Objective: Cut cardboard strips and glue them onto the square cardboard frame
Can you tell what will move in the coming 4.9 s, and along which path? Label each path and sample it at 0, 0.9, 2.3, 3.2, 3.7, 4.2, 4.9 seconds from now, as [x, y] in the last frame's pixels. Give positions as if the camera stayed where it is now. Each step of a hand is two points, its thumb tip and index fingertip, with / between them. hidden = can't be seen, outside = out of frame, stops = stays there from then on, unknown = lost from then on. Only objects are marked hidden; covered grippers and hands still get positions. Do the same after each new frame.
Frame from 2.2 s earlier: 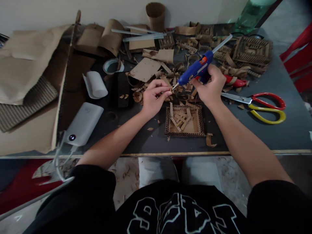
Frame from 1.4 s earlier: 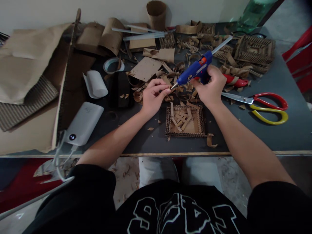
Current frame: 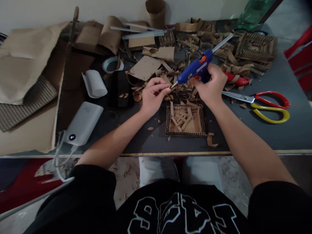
blue hot glue gun: [197, 67] [199, 66] [198, 67] [199, 67] [221, 46] [209, 53] [199, 59]
small leaf-shaped cardboard piece: [170, 88] [170, 87] [170, 86] [164, 81] [168, 86] [168, 88] [170, 87]
left hand: [171, 89]/[170, 86] [171, 89]/[171, 86] [169, 88]/[169, 83] [164, 85]/[165, 80] [167, 91]/[167, 84] [168, 92]/[169, 85] [169, 92]/[169, 85]
right hand: [188, 77]/[197, 73] [188, 76]/[197, 72] [188, 77]/[196, 72] [189, 76]/[198, 73] [205, 58]/[208, 61] unknown

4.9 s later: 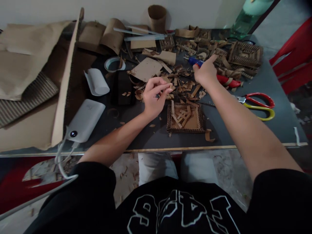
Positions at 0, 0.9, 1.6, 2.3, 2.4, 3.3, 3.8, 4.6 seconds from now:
thin cardboard scrap strip: hidden hidden hidden hidden hidden [186, 83] [180, 86] [179, 89]
right hand: [193, 65]/[209, 54] [176, 77]/[178, 82] [177, 89]/[183, 88] [180, 86]/[182, 89] [181, 82]/[182, 85] [185, 80]/[181, 80] [179, 86]/[179, 83] [180, 87]/[179, 86]

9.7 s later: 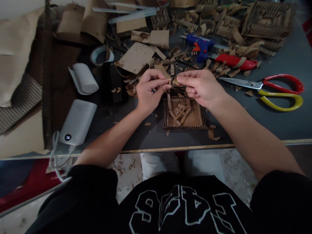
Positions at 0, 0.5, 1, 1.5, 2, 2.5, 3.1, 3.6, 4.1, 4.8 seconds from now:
thin cardboard scrap strip: [176, 82] [181, 75] [187, 65] [177, 77] [176, 78] [174, 81] [175, 83] stops
right hand: [172, 78]/[177, 79] [176, 71]/[182, 73] [186, 59]/[188, 60] [171, 74]/[179, 72] [172, 73]/[179, 73] [169, 79]/[178, 76] [169, 80]/[175, 79] [168, 81]/[174, 79] [167, 81]/[174, 80] [167, 81]/[175, 82]

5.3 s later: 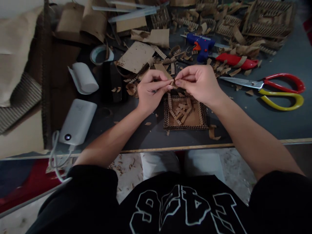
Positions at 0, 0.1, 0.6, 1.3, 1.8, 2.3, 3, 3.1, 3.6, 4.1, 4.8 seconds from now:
small leaf-shaped cardboard piece: [172, 83] [172, 83] [170, 80] [168, 78] [168, 77] [168, 77] [168, 78] [169, 79] [168, 79] stops
thin cardboard scrap strip: [175, 84] [175, 84] [175, 86] [175, 89] [176, 87] [173, 86] [179, 84] [180, 86] [182, 87] [184, 81] [187, 68]
left hand: [172, 88]/[173, 81] [172, 87]/[172, 81] [170, 84]/[171, 79] [168, 83]/[167, 73] [165, 82]/[165, 72] [166, 83]/[167, 73] [166, 83]/[168, 73] [166, 84]/[168, 74] [165, 85]/[165, 74] [164, 84]/[165, 73] [165, 82]/[165, 73]
right hand: [167, 83]/[175, 82] [167, 81]/[175, 82] [167, 84]/[175, 82] [170, 90]/[171, 82] [170, 87]/[174, 81] [169, 87]/[171, 88] [176, 83]/[174, 83] [176, 83]/[173, 83] [174, 85]/[173, 85] [178, 79]/[183, 79] [189, 64]/[195, 66]

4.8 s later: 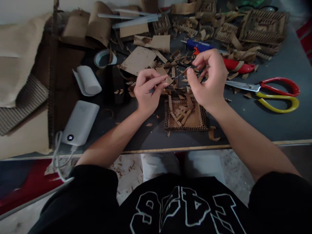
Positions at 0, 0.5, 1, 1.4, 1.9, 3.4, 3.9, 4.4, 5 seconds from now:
small leaf-shaped cardboard piece: [169, 80] [169, 80] [170, 82] [169, 82] [167, 82] [173, 83] [173, 83] [175, 87] [197, 60]
thin cardboard scrap strip: [187, 72] [189, 103] stops
left hand: [166, 84]/[166, 76] [167, 85]/[167, 77] [168, 89]/[169, 78] [166, 87]/[168, 77] [163, 84]/[161, 75] [172, 88]/[174, 84] [172, 88]/[174, 84] [176, 94]/[178, 89] [172, 87]/[175, 83]
right hand: [189, 68]/[195, 70] [178, 78]/[181, 58] [167, 84]/[172, 91] [172, 82]/[171, 84] [223, 48]/[209, 48] [192, 65]/[189, 56] [187, 68]/[185, 53] [176, 79]/[172, 75] [195, 58]/[198, 61]

